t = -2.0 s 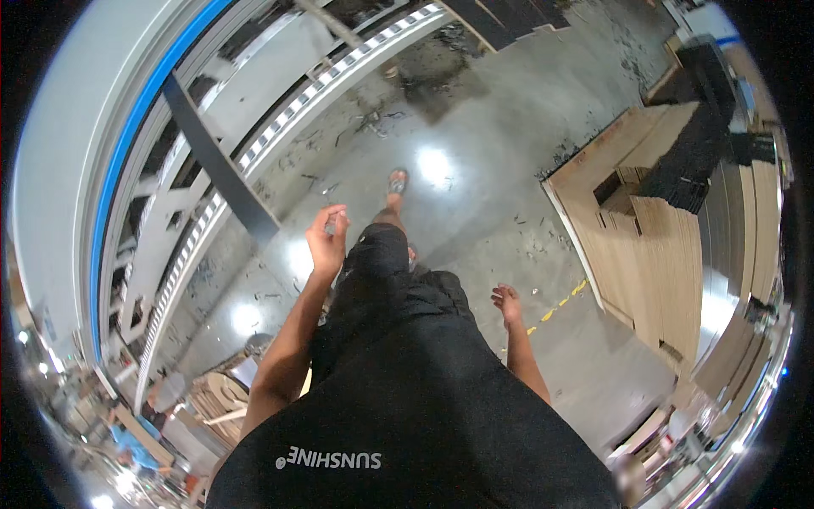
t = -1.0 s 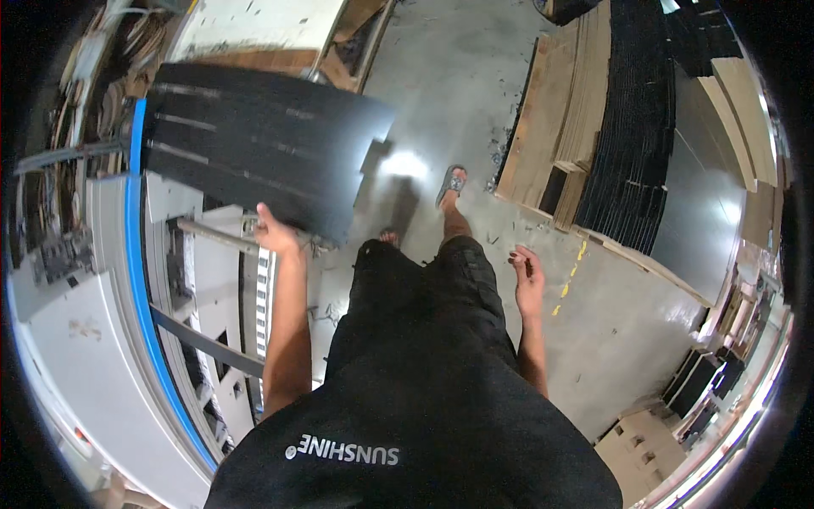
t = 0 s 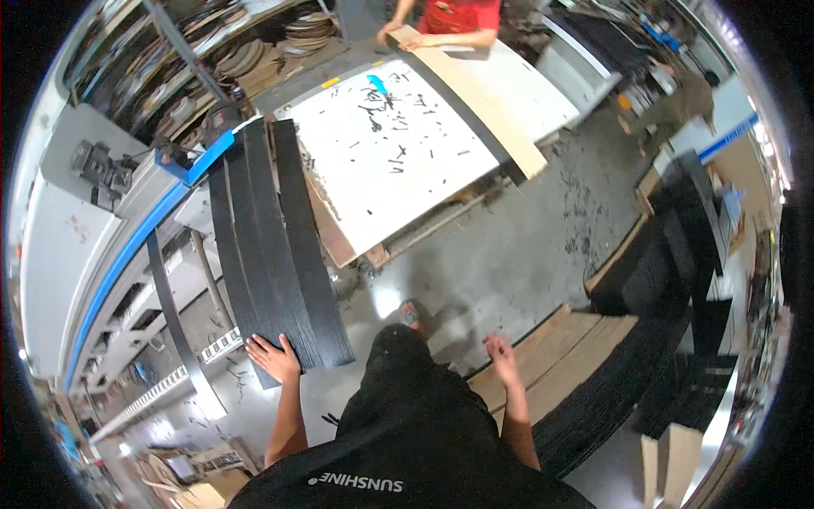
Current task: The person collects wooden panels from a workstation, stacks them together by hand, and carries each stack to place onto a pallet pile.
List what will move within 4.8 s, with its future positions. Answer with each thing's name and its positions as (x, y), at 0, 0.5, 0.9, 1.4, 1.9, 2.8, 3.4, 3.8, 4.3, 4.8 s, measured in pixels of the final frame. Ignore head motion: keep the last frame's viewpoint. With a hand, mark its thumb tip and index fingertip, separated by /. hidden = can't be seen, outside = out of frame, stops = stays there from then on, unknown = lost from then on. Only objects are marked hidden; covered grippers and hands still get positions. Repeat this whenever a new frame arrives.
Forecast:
long black panel: (308, 242) (308, 242) (298, 218) (314, 205) (336, 159) (362, 160) (362, 160) (362, 160) (362, 160) (358, 172)
long black panel: (276, 242) (276, 242) (276, 242) (276, 242) (276, 242) (276, 242) (323, 210) (341, 184) (358, 173) (354, 176)
thin stack of black panels: (243, 255) (243, 249) (244, 236) (253, 239) (253, 239) (264, 253) (264, 248) (272, 237) (277, 230) (276, 225)
left hand: (281, 336)/(253, 336) (294, 330)/(260, 333) (359, 319)/(315, 332) (394, 313)/(357, 321) (398, 221)/(367, 230) (248, 347)/(260, 359) (266, 337)/(277, 352) (274, 319)/(278, 336) (286, 314)/(290, 335) (298, 296)/(300, 320)
right hand: (491, 340)/(487, 339) (488, 277)/(488, 273) (485, 236)/(483, 231) (506, 229)/(505, 227) (486, 220)/(483, 219) (362, 285)/(367, 293) (348, 287)/(359, 297) (360, 240)/(384, 236) (393, 227)/(409, 227) (394, 223)/(408, 231)

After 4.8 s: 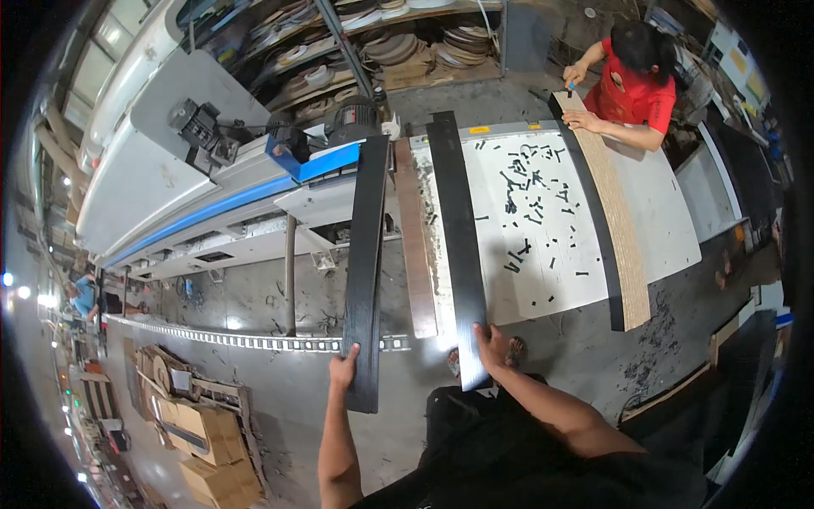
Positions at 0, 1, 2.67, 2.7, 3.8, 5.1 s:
long black panel: (459, 251) (480, 239) hidden hidden hidden hidden
thin stack of black panels: (364, 270) (448, 241) (479, 233) (478, 234) (486, 236) (491, 233)
left hand: (356, 345)/(350, 359) (452, 316)/(438, 330) (501, 297)/(477, 291) (499, 295)/(477, 291) (499, 295)/(477, 294) (514, 328)/(524, 312)
right hand: (474, 326)/(484, 332) (492, 322)/(490, 336) (492, 371)/(505, 332) (492, 373)/(503, 334) (495, 363)/(512, 321) (490, 346)/(502, 347)

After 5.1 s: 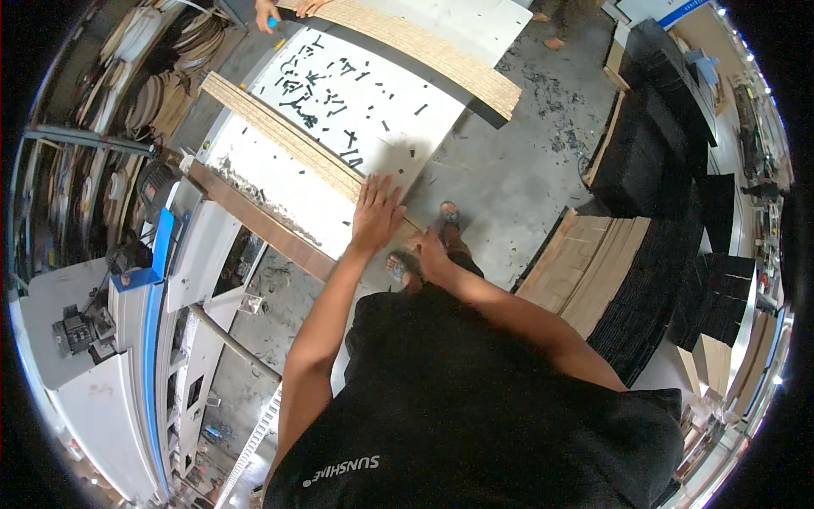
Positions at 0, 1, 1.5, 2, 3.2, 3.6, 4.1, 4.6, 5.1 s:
thin stack of black panels: (318, 155) (325, 144) (328, 139) (345, 102) (349, 99) stops
thick stack of black panels: (413, 48) (413, 48) (413, 48) (413, 48) (413, 48) (413, 48) (418, 41) (418, 35) outside
left hand: (403, 207)/(398, 187) (372, 191)/(336, 161) (354, 134)/(319, 154) (367, 91)/(332, 112) (369, 234)/(326, 236) stops
right hand: (405, 238)/(420, 228) (436, 233)/(443, 204) (452, 228)/(461, 201) (460, 183)/(469, 156) (459, 180)/(464, 152) (547, 125)/(540, 127) (525, 110)/(506, 107) (520, 105)/(506, 105) (476, 57)/(498, 32)

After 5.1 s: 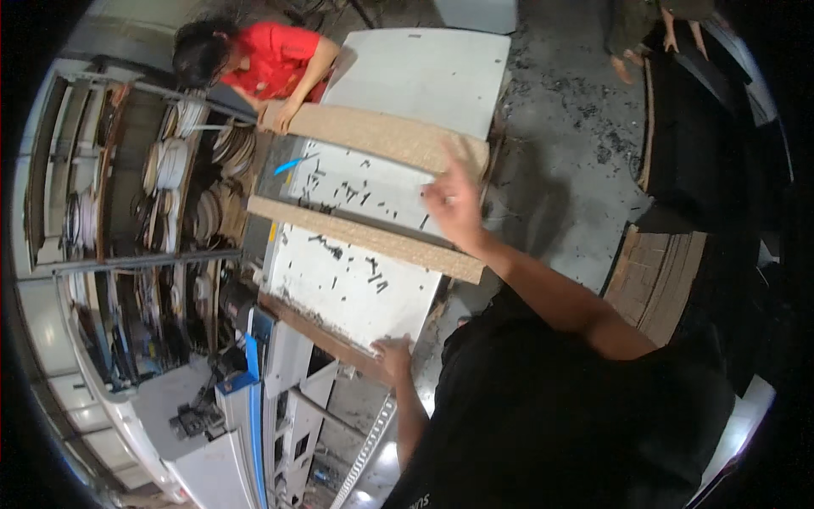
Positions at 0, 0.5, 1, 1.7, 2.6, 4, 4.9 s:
thick stack of black panels: (375, 134) (375, 134) (375, 134) (375, 134) (455, 102) (450, 103) (454, 62)
left hand: (410, 335)/(377, 340) (412, 335)/(378, 340) (410, 334)/(378, 341) (376, 303)/(363, 303) (613, 179)/(603, 146) (398, 138)/(409, 96) (347, 100)/(361, 97)
right hand: (429, 193)/(443, 147) (492, 178)/(511, 156) (492, 258)/(487, 258) (546, 144)/(571, 119) (609, 164)/(582, 165) (666, 171)/(649, 183) (655, 170)/(646, 179)

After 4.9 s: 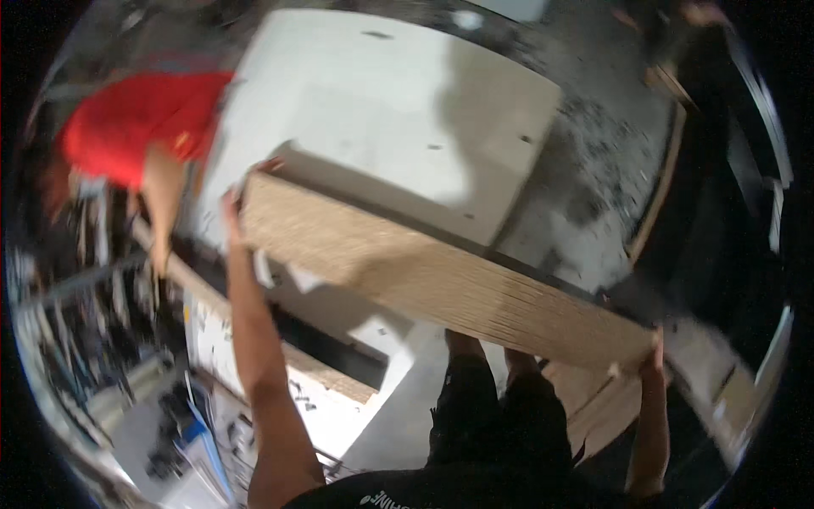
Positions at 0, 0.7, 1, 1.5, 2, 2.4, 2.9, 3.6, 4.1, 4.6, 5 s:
thick stack of black panels: (445, 277) (634, 436) outside outside outside outside outside outside outside outside outside
left hand: (238, 185)/(269, 158) (459, 164)/(467, 161) (587, 238)/(583, 236) (620, 370)/(616, 367) (617, 441)/(608, 425) (605, 471)/(593, 462) (604, 480)/(585, 469) (600, 494)/(586, 471) (590, 500)/(578, 481) outside/(575, 479) (571, 504)/(579, 471)
right hand: (658, 329)/(644, 318) (635, 429)/(614, 426) outside outside outside outside outside outside outside outside outside

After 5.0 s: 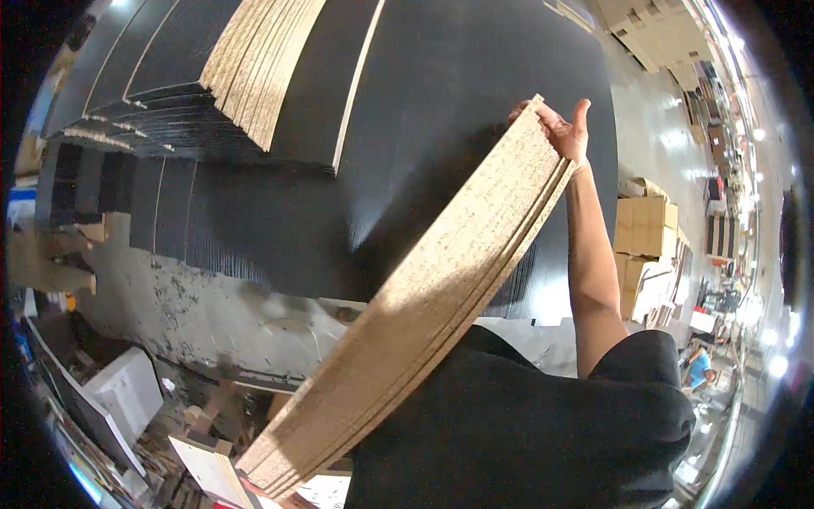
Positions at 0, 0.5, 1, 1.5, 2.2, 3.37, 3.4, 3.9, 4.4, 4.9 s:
thick stack of black panels: (426, 299) (409, 293) (395, 298) (390, 284) (409, 220) (324, 202) (324, 198) (315, 121) (310, 94) (319, 31)
left hand: (241, 477)/(239, 455) (241, 464)/(239, 442) (241, 474)/(238, 451) (253, 477)/(248, 450) (270, 416)/(290, 385) (240, 429)/(262, 405) (239, 429)/(261, 405) (236, 419)/(260, 396) (237, 411)/(267, 385) (210, 262)/(266, 198)
right hand: (589, 100)/(523, 104) (612, 214)/(596, 234) (447, 324)/(385, 308) (440, 322)/(397, 288) (515, 165)/(445, 150) (349, 8)/(335, 62) (345, 7)/(329, 63) outside outside outside

